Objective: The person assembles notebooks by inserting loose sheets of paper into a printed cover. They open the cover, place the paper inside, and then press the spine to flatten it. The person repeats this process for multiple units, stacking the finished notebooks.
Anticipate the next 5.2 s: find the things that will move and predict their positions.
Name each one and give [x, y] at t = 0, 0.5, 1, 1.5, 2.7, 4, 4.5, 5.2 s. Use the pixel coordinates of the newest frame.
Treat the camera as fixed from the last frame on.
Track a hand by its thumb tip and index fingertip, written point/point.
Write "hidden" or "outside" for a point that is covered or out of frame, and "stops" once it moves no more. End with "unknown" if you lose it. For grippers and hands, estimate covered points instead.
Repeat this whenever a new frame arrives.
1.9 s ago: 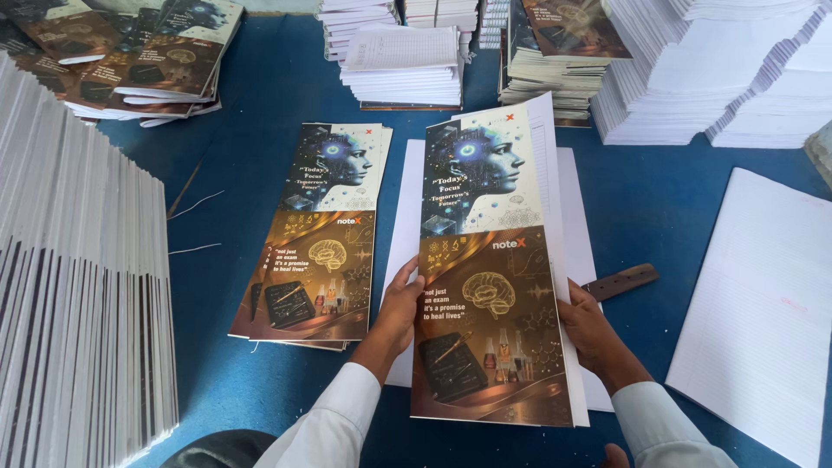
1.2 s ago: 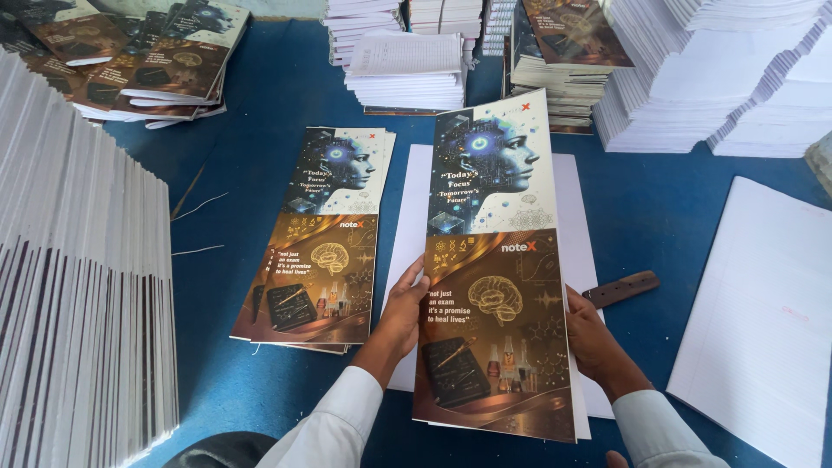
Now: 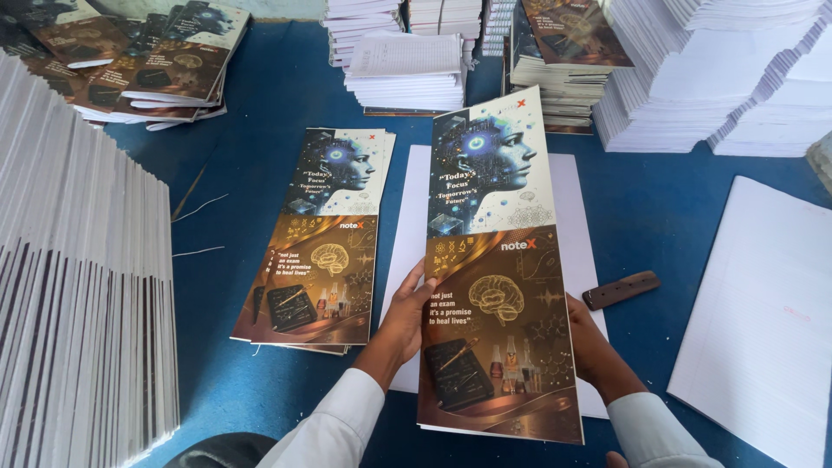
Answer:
notebook with printed noteX cover: [495, 250] [491, 259] [489, 264] [486, 270] [482, 270] outside hidden hidden
left hand: [434, 280]/[432, 257] [440, 291]/[433, 267] [436, 288]/[445, 288] [437, 295]/[446, 297] [434, 289]/[441, 290] [280, 264]/[290, 252] [313, 274]/[324, 267] [312, 274]/[314, 264]
right hand: [534, 316]/[524, 301] [528, 317]/[519, 308] [529, 313]/[518, 308] [531, 303]/[519, 302] [521, 308]/[517, 299] [18, 163]/[38, 130] outside outside

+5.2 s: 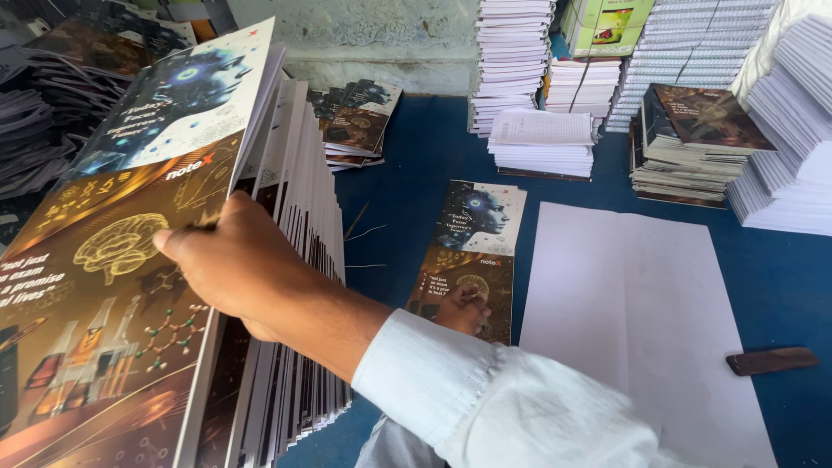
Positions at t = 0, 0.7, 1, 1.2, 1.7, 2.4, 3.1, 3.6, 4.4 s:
notebook with printed noteX cover: [117, 214] [191, 222] [191, 222] [191, 222] [191, 222] hidden hidden hidden hidden
large white index sheet: [628, 316] [628, 316] [628, 316] [628, 316] [628, 316] [628, 316] [678, 318] [672, 317] [683, 313]
left hand: [483, 298]/[479, 291] [481, 299]/[477, 293] [500, 310]/[498, 310] [515, 323]/[513, 324] [522, 374]/[526, 360] [531, 369]/[516, 361] [568, 364]/[554, 347] [568, 366]/[552, 348] [567, 334]/[546, 354]
right hand: [161, 242]/[181, 255] [237, 230]/[300, 221] [446, 200]/[484, 168] [525, 231]/[545, 214] [601, 330]/[608, 311] [636, 391]/[643, 379] [583, 377]/[579, 388] [588, 381]/[579, 390] [584, 393]/[592, 403]

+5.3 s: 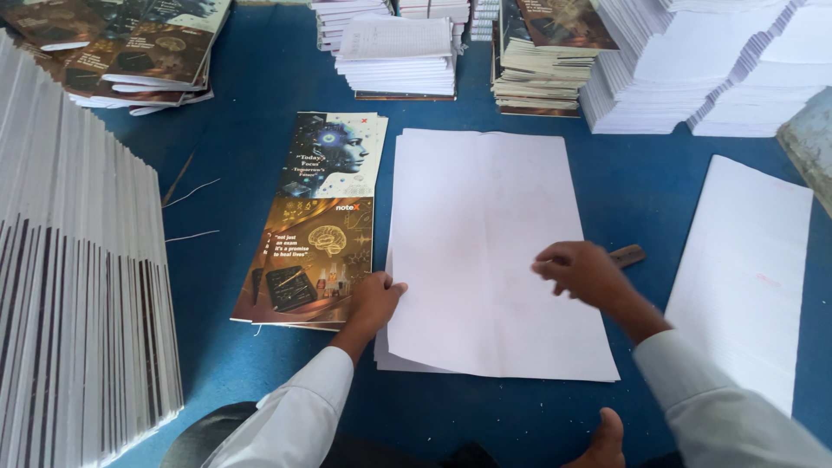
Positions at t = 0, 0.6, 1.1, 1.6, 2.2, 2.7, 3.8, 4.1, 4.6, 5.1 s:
folded bundle of ruled paper: [746, 266] [746, 266] [756, 255] [755, 250] [761, 247] [760, 240] [710, 262] [707, 258] [711, 256] [765, 193]
left hand: [405, 285]/[394, 294] [403, 283]/[394, 292] [403, 284]/[393, 291] [403, 284]/[392, 293] [402, 285]/[392, 292] [401, 285]/[390, 294] [405, 281]/[395, 289] [405, 281]/[394, 288] [406, 281]/[394, 285] [414, 302]/[397, 271]
right hand: [537, 267]/[539, 266] [679, 296]/[708, 309] [666, 314]/[701, 306] [659, 307]/[692, 310] [653, 299]/[683, 309] [671, 292]/[688, 296] [678, 307]/[735, 315] [685, 309]/[733, 315] [720, 299]/[725, 313] [787, 222]/[793, 206]

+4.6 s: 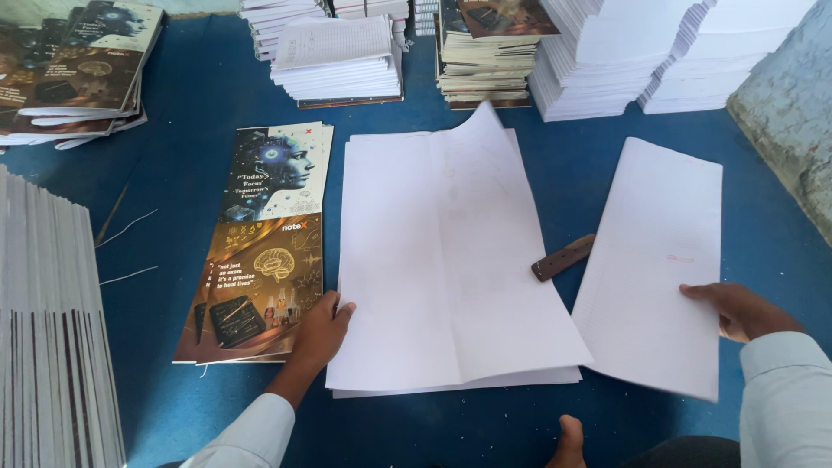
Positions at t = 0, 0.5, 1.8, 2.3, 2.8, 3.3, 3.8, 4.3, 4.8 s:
large white index sheet: [439, 250] [439, 248] [427, 247] [427, 250] [426, 248] [426, 247] [413, 241] [466, 228] [478, 241]
folded bundle of ruled paper: [654, 260] [697, 190] [499, 205] [502, 244] [496, 243] [495, 242] [493, 245] [529, 291] [536, 306]
left hand: [353, 303]/[342, 307] [364, 325]/[345, 292] [367, 328]/[347, 289] [361, 315]/[353, 297] [359, 317]/[349, 293] [360, 316]/[349, 292] [400, 281]/[398, 291] [502, 277]/[499, 282] [523, 294]/[518, 300]
right hand: [681, 287]/[688, 300] [737, 205]/[743, 187] [529, 207]/[523, 195] [529, 245]/[534, 233] [523, 242]/[525, 230] [523, 242]/[527, 232] [521, 245]/[526, 235] [519, 249]/[518, 246] [531, 243]/[521, 253]

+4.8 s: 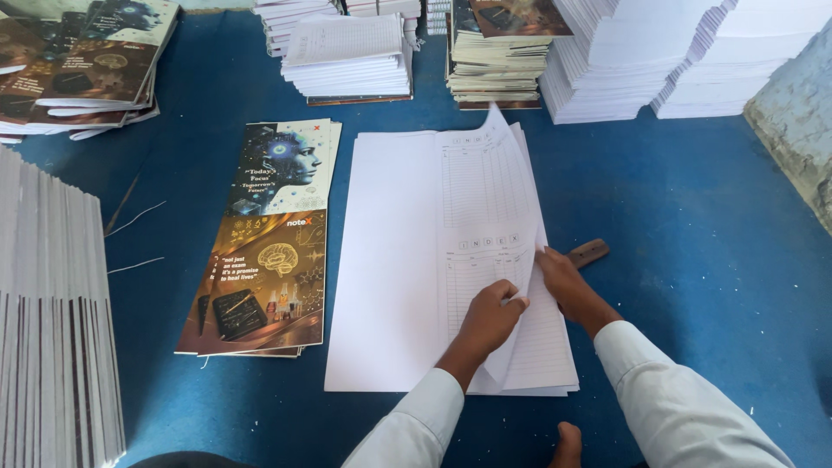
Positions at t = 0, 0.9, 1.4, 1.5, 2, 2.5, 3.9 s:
left hand: [528, 300]/[522, 305] [439, 305]/[435, 300] [452, 305]/[452, 303] [452, 304]/[454, 304] [453, 293]/[459, 295] [452, 293]/[459, 295] [450, 306]/[454, 309]
right hand: [537, 248]/[527, 258] [523, 264]/[523, 253] [516, 261]/[516, 257] [515, 260]/[515, 256] [535, 232]/[521, 250] [566, 230]/[524, 262] [520, 271]/[520, 260]

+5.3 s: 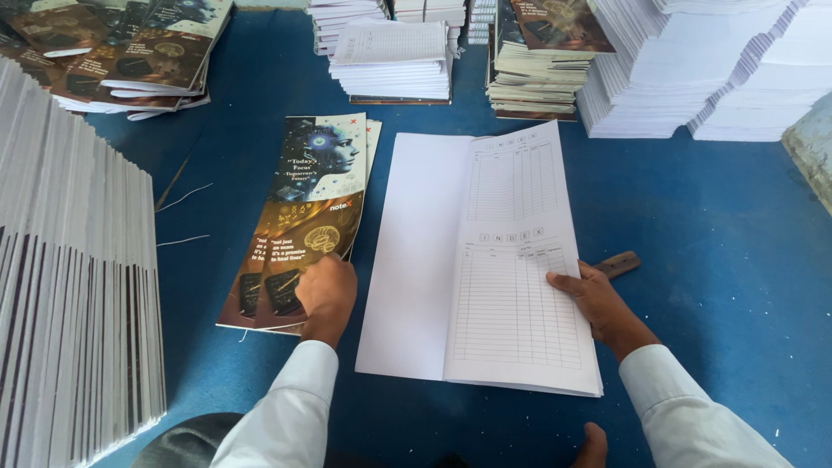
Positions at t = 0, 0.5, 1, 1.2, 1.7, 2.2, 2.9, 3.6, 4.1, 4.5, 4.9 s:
large white index sheet: [517, 250] [523, 241] [544, 229] [549, 227] [528, 240] [535, 242] [529, 213] hidden hidden hidden hidden
printed noteX cover: [309, 213] [358, 222] [418, 229] [422, 230] [434, 236] [455, 254] [464, 235] [474, 231] stops
left hand: [341, 262]/[338, 270] [389, 272]/[387, 267] [441, 288]/[434, 300] [441, 288]/[433, 300] [466, 300]/[458, 311] [425, 276]/[412, 271] [406, 261]/[412, 248] [407, 254]/[414, 237] stops
right hand: [548, 276]/[549, 267] [554, 271]/[555, 262] [574, 259]/[571, 247] [580, 257]/[575, 244] [554, 267]/[556, 253] [545, 270]/[540, 260] [532, 264]/[520, 254] [521, 278]/[510, 261] [521, 279]/[510, 265] [521, 276]/[509, 264] [520, 281]/[509, 276]

